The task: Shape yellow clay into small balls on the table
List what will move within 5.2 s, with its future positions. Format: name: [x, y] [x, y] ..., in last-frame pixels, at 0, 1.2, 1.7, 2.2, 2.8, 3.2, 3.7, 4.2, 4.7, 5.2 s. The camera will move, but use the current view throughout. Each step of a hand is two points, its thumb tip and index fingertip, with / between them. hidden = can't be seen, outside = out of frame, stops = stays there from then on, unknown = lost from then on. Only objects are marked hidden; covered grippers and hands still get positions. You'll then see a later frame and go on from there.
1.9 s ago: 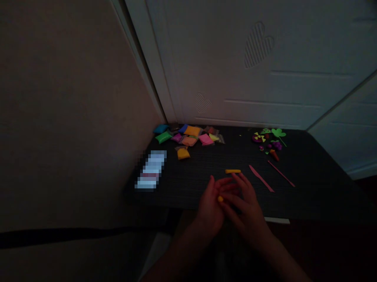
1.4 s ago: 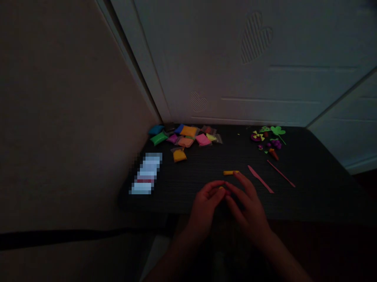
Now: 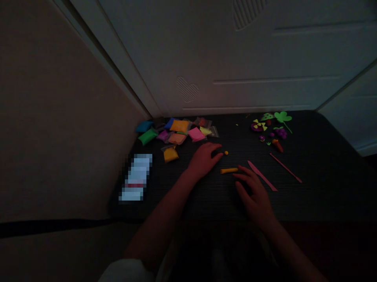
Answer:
small yellow clay ball: [226, 153] [226, 162] [220, 162] [215, 157] [212, 153] [212, 155] [210, 153] stops
left hand: [223, 156]/[223, 147] [226, 163]/[226, 152] [222, 161]/[222, 155] [211, 158]/[213, 148] [214, 155]/[214, 148] [214, 157]/[215, 149] [211, 156]/[213, 152] [214, 155]/[209, 158] [208, 153]/[210, 147] [213, 154]/[208, 153]

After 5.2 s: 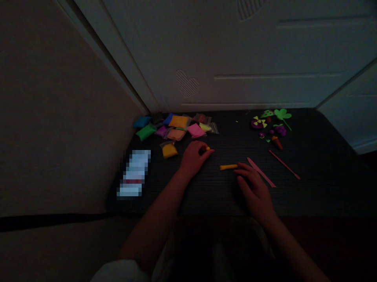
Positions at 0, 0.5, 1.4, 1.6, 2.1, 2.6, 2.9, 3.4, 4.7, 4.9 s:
bag of orange clay: [179, 121] [179, 121] [179, 121] [179, 121] [181, 121] [159, 120] [186, 153] [193, 162] [188, 158] [162, 142]
left hand: [212, 151]/[208, 149] [208, 150]/[209, 145] [208, 151]/[209, 147] [208, 152]/[209, 146] [182, 130]/[186, 116] [165, 118]/[165, 117] [185, 149]/[186, 147] [196, 156]/[194, 157] [189, 151]/[186, 148] [166, 140]/[161, 134]

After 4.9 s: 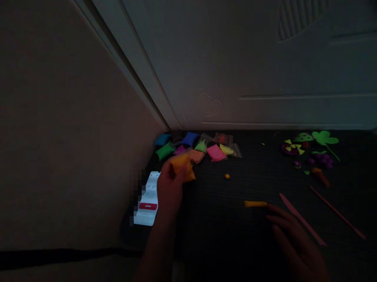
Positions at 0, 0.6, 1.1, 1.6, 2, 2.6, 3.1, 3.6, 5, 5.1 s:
yellow clay roll: [256, 204] [256, 204] [256, 204] [256, 204] [256, 204] [256, 204] [256, 204] [256, 204] [255, 211] [254, 210]
bag of orange clay: [182, 165] [184, 157] [180, 159] stops
left hand: [187, 166]/[182, 158] [184, 163]/[184, 154] [197, 174]/[189, 160] [193, 178]/[190, 167] [191, 178]/[187, 168] [192, 179]/[190, 168] [193, 179]/[191, 168] [212, 180]/[209, 172] [250, 221]/[250, 212] [250, 220]/[252, 214]
right hand: [275, 230]/[267, 218] [274, 227]/[266, 217] [273, 227]/[266, 218] [274, 230]/[267, 218] [274, 229]/[267, 218] [274, 230]/[267, 218] [275, 231]/[267, 219] [274, 230]/[267, 219] [302, 222]/[304, 222] [301, 222]/[303, 224]

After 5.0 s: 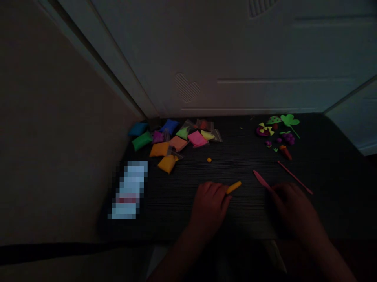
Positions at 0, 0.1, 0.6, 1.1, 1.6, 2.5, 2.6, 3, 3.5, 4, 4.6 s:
pink plastic knife: [270, 189] [269, 189] [249, 195] [243, 198] [243, 197] [242, 196] [242, 196] [242, 198] [243, 201] [238, 197] [273, 192]
right hand: [270, 191]/[271, 191] [269, 191]/[271, 193] [253, 199]/[250, 194] [245, 206]/[239, 198] [245, 206]/[240, 199] [245, 206]/[239, 199] [246, 207]/[240, 199] [244, 207]/[240, 200] [241, 205]/[239, 201] [241, 205]/[238, 202] [273, 194]/[274, 192]

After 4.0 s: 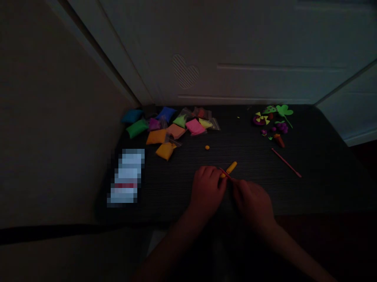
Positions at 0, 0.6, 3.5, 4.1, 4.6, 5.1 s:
small yellow clay ball: [223, 175] [218, 176] hidden [239, 222] [206, 195] [198, 171]
pink plastic knife: [234, 182] [267, 177] [280, 198] stops
left hand: [225, 178]/[224, 175] [225, 178]/[221, 176] [205, 182]/[225, 151] [208, 188]/[225, 154] [198, 170]/[209, 177] [199, 169]/[198, 158]
right hand: [237, 189]/[234, 187] [266, 179]/[267, 177] [210, 232]/[244, 175] unknown

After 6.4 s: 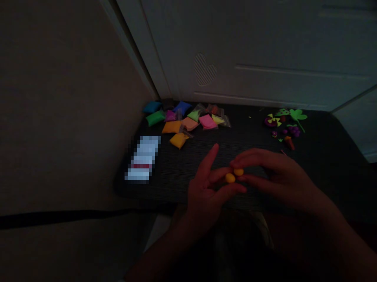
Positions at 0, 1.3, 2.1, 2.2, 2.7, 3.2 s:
small yellow clay ball: [239, 172] [222, 142] stops
small yellow clay ball: [230, 178] [214, 166] [225, 169] [226, 169] [224, 171] hidden
left hand: [241, 187]/[214, 147] [222, 166]/[218, 165] [230, 172]/[226, 168] [231, 173]/[226, 168] [224, 162]/[225, 177] [229, 167]/[227, 170]
right hand: [243, 180]/[233, 169] [224, 145]/[221, 137] [239, 169]/[236, 166] [239, 169]/[237, 167] [239, 169]/[236, 164] [240, 176]/[236, 164]

